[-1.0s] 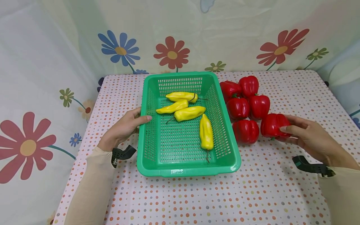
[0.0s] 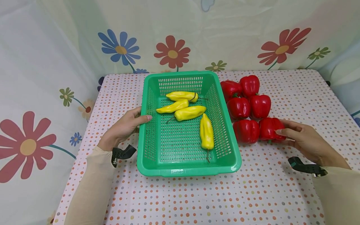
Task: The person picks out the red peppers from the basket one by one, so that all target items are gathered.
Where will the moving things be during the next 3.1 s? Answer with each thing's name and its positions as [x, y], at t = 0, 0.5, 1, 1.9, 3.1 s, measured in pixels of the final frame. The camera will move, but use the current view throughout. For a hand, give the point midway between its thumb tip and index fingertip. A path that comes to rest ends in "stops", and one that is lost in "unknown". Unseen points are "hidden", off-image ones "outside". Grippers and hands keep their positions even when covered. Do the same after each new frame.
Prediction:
right hand: [285, 124] [284, 124] [283, 125] [282, 124] [287, 117]

